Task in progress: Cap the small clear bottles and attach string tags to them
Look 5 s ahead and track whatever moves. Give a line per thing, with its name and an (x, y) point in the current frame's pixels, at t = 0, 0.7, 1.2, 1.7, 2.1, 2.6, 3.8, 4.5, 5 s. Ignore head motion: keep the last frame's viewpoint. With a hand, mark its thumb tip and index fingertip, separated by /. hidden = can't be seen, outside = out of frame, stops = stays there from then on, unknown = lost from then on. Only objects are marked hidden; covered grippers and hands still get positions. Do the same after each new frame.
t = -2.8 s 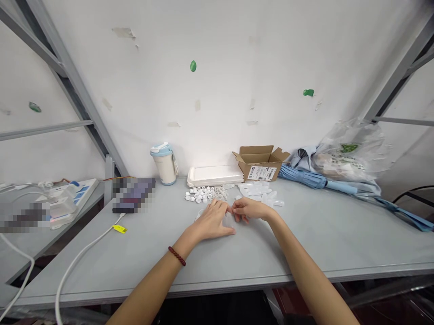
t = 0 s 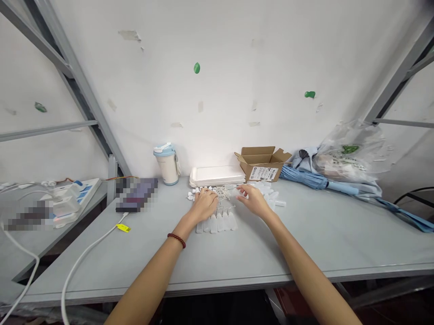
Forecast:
small clear bottle: (240, 191) (230, 192) (229, 193) (230, 193) (233, 194) (229, 194) (237, 216) stops
left hand: (217, 196)/(221, 199) (222, 196)/(227, 189) (226, 198)/(227, 187) (231, 205)/(232, 189) (231, 206)/(236, 194) (229, 203)/(231, 188) (239, 225)/(241, 209) (242, 231)/(239, 212) (242, 229)/(237, 212)
right hand: (238, 196)/(236, 190) (230, 193)/(234, 189) (228, 197)/(232, 195) (229, 195)/(228, 186) (230, 193)/(231, 188) (228, 196)/(232, 190) (240, 210)/(243, 213) (240, 213)/(243, 217) (237, 213)/(239, 214)

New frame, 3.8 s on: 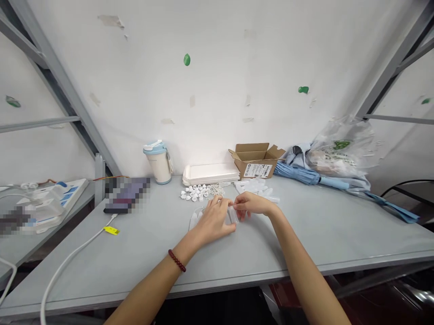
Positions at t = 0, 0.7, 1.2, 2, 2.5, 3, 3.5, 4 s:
small clear bottle: hidden hidden hidden hidden (243, 190) (240, 191) (229, 191) (226, 192)
left hand: (234, 223)/(236, 208) (237, 230)/(234, 211) (237, 228)/(232, 210) (214, 199)/(219, 206) (212, 194)/(218, 194) (209, 191)/(217, 187) (215, 196)/(217, 196) (212, 193)/(214, 193)
right hand: (235, 209)/(238, 211) (235, 212)/(238, 215) (232, 211)/(234, 212) (246, 193)/(241, 190) (247, 193)/(242, 190) (243, 195)/(238, 193) (232, 191)/(236, 191) (230, 195)/(234, 195)

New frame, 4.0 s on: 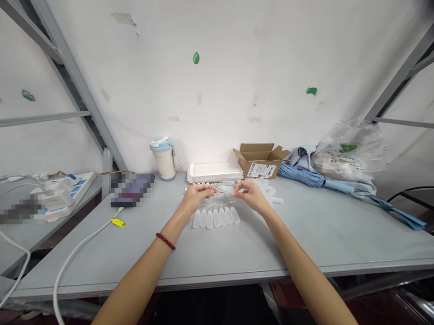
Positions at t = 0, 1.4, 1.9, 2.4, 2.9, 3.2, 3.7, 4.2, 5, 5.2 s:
small clear bottle: (229, 190) (229, 193) (230, 195) (234, 203) (241, 208) (241, 213) stops
left hand: (215, 191)/(217, 191) (224, 195)/(226, 193) (233, 203)/(232, 188) (237, 210)/(237, 195) (245, 217)/(243, 201) (245, 221)/(245, 208) (245, 222)/(245, 213) (244, 223)/(244, 214) (226, 198)/(229, 199) (233, 198)/(231, 201)
right hand: (233, 193)/(237, 194) (223, 193)/(224, 191) (229, 190)/(228, 190) (233, 197)/(232, 198) (240, 202)/(242, 208) (241, 207)/(243, 212) (241, 211)/(244, 215) (243, 211)/(244, 215) (248, 189)/(241, 187) (249, 190)/(242, 189)

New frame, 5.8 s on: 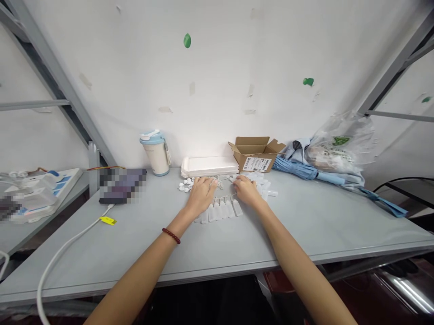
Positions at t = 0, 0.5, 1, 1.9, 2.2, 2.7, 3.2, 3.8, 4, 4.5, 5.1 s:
small clear bottle: (235, 185) (232, 187) (222, 187) (222, 187) (222, 185) (221, 186) (220, 183) (229, 193) (233, 196) (242, 207) (241, 206)
left hand: (215, 181)/(217, 183) (206, 188)/(214, 179) (211, 191)/(219, 181) (218, 193)/(225, 183) (219, 194)/(226, 182) (219, 186)/(220, 185) (218, 187)/(221, 187) (233, 200)/(233, 185) (239, 201)/(238, 186) (245, 213)/(245, 203) (244, 213)/(241, 201)
right hand: (238, 187)/(232, 185) (235, 185)/(230, 183) (222, 187)/(226, 187) (221, 188)/(218, 182) (221, 185)/(222, 180) (220, 188)/(220, 181) (219, 190)/(216, 180) (225, 190)/(231, 188) (230, 192)/(236, 190) (240, 202)/(244, 205) (240, 200)/(244, 204)

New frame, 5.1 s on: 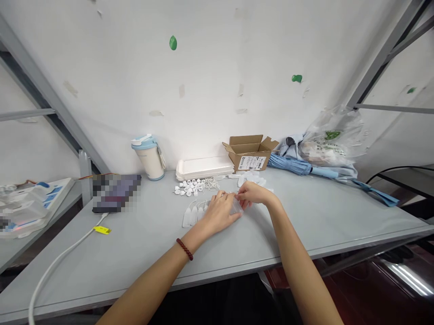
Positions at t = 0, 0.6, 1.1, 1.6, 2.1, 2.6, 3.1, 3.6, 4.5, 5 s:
small clear bottle: hidden hidden hidden (223, 180) (219, 181) (222, 178) (222, 176) (221, 176) (213, 176) (210, 179)
left hand: (241, 213)/(238, 202) (206, 180)/(212, 182) (213, 192)/(220, 191) (209, 187)/(213, 182) (205, 186)/(209, 176) (206, 185)/(207, 171) (210, 190)/(212, 175) (211, 192)/(213, 177) (209, 188)/(210, 176) (211, 189)/(208, 175)
right hand: (237, 200)/(241, 204) (239, 188)/(241, 193) (226, 176)/(221, 173) (226, 182)/(219, 177) (221, 184)/(216, 177) (223, 180)/(221, 177) (223, 178)/(221, 175) (223, 178)/(220, 175) (214, 180)/(210, 173) (211, 181)/(205, 176)

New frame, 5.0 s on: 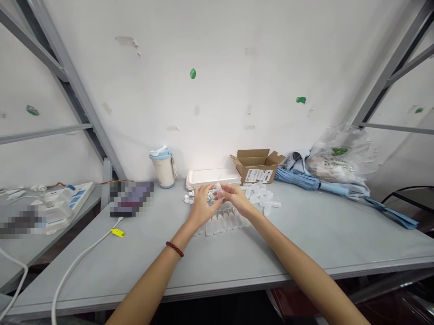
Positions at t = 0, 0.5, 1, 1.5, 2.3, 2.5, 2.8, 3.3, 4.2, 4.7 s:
small clear bottle: (219, 190) (219, 196) (249, 206) (253, 214) stops
small clear bottle: hidden hidden hidden hidden hidden hidden hidden hidden (257, 197) (236, 193)
left hand: (219, 199)/(217, 186) (222, 201)/(221, 187) (255, 211)/(253, 204) (255, 220)/(253, 207) (253, 223)/(251, 210) (253, 224)/(251, 210) (252, 223)/(251, 210) (246, 209)/(242, 193) (210, 202)/(215, 204) (218, 190)/(221, 189)
right hand: (219, 191)/(214, 187) (220, 194)/(215, 195) (249, 204)/(248, 206) (252, 212)/(256, 213) (251, 212)/(252, 215) (251, 213)/(252, 215) (251, 213)/(252, 215) (258, 209)/(257, 208) (257, 201)/(255, 196) (233, 196)/(235, 195)

